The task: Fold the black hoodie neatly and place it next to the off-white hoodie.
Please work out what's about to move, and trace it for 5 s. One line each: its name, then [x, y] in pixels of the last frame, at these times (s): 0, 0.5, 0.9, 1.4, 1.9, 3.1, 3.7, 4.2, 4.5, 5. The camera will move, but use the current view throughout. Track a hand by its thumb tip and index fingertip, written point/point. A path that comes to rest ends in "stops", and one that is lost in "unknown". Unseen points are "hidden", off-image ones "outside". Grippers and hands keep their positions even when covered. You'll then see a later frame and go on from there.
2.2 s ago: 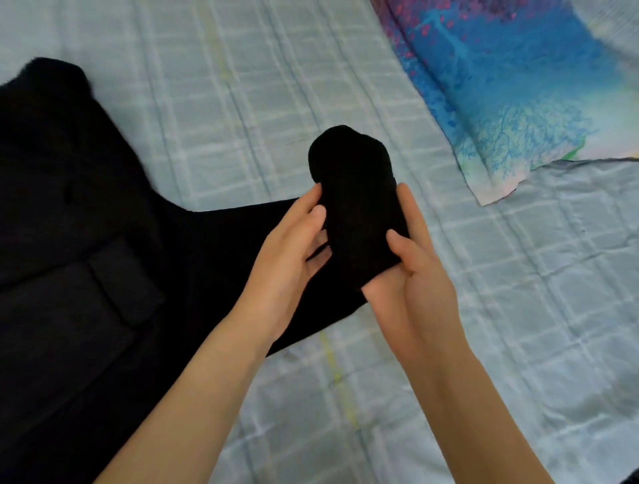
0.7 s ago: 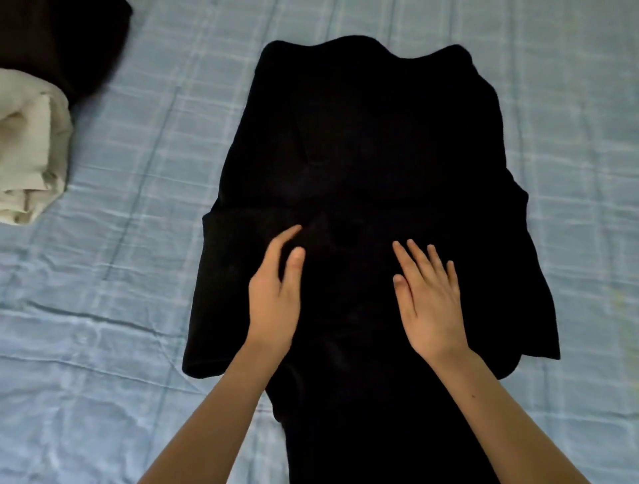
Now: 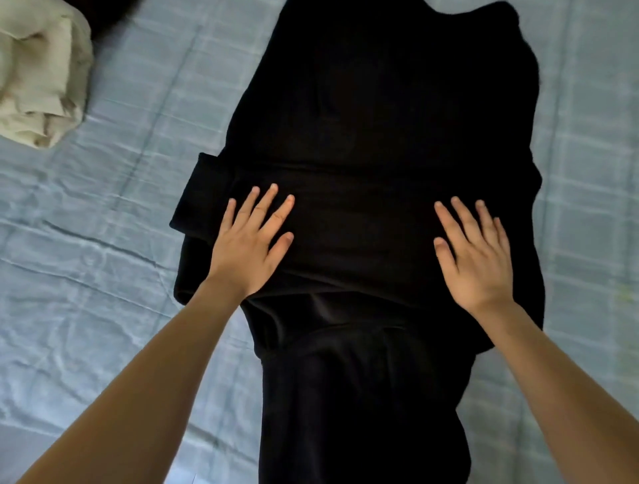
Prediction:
black hoodie: [369, 210] [365, 263] [359, 292] [376, 260] [377, 177] [401, 157] [385, 154] [379, 168] [378, 163] [380, 162]
left hand: [288, 234]/[286, 199] [309, 290]/[305, 250] [286, 465]/[285, 415] [266, 330]/[248, 273] [298, 235]/[288, 190] [360, 185]/[341, 146] [338, 158]/[346, 125] [363, 149]/[357, 123] [361, 158]/[357, 125] [338, 219]/[333, 180]
right hand: [440, 238]/[443, 206] [413, 321]/[419, 284] outside/[434, 442] [500, 374]/[557, 327] [439, 246]/[458, 213] [461, 188]/[504, 145] [433, 183]/[447, 149] [417, 153]/[423, 124] [403, 156]/[406, 127] [398, 242]/[395, 208]

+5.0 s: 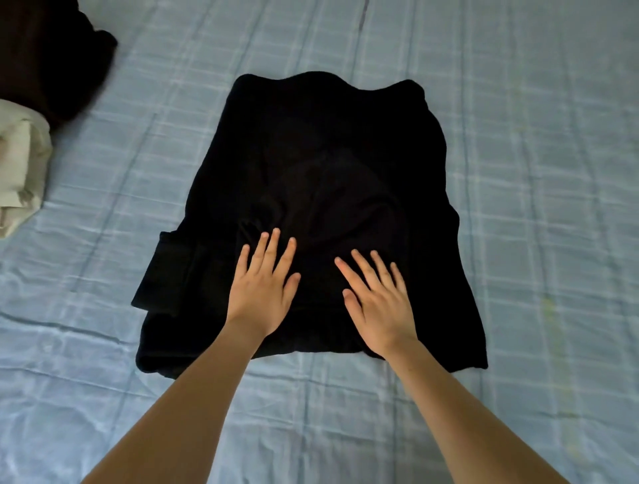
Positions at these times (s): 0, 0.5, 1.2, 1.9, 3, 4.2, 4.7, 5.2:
black hoodie: [324, 220] [321, 228] [328, 251] [308, 376] [337, 221] [340, 211] [339, 211] [340, 216]
left hand: [294, 273]/[286, 238] [281, 376]/[249, 338] [234, 377]/[193, 355] outside/[134, 470] [278, 160]/[247, 140] [297, 196]/[298, 168] [301, 206]/[297, 181] [217, 192]/[198, 177]
right hand: [350, 287]/[343, 257] [376, 371]/[400, 332] [416, 368]/[448, 354] outside [410, 180]/[430, 166] [401, 203]/[406, 179] [394, 205]/[398, 180] [334, 222]/[336, 197]

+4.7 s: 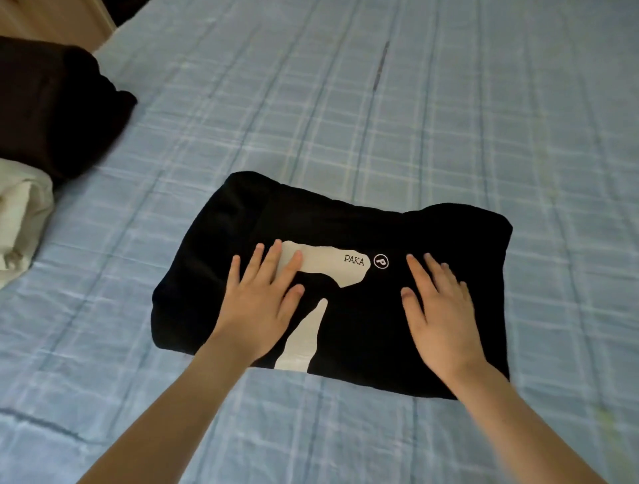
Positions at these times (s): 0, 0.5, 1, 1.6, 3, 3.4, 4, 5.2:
black hoodie: [344, 289] [345, 296] [324, 285] [344, 287] [455, 305] [427, 299] [437, 306] [438, 305]
left hand: [301, 284]/[299, 252] [209, 263]/[193, 242] [199, 291]/[182, 246] [241, 268]/[233, 197] [499, 368]/[504, 329] [497, 378]/[520, 347] [445, 301]/[427, 257] [410, 261]/[392, 224]
right hand: [408, 286]/[413, 254] [338, 303]/[342, 270] [340, 308]/[342, 272] [381, 299]/[382, 268] [550, 245]/[556, 197] [450, 259]/[444, 222] [465, 279]/[466, 244] [473, 283]/[472, 252]

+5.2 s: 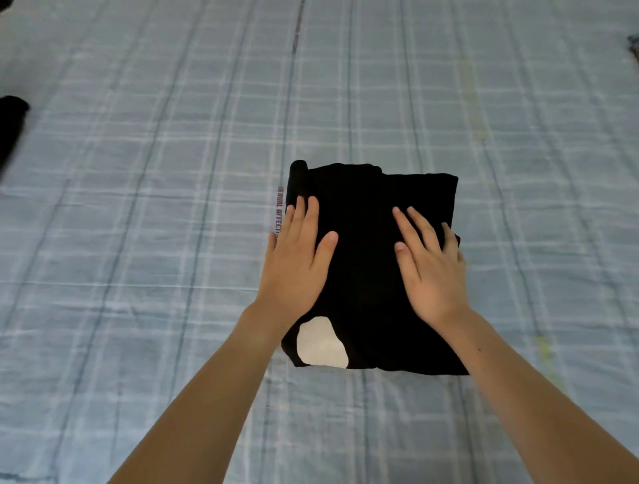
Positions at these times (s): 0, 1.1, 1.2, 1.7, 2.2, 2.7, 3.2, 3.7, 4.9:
black hoodie: [369, 269] hidden hidden hidden hidden hidden hidden hidden outside

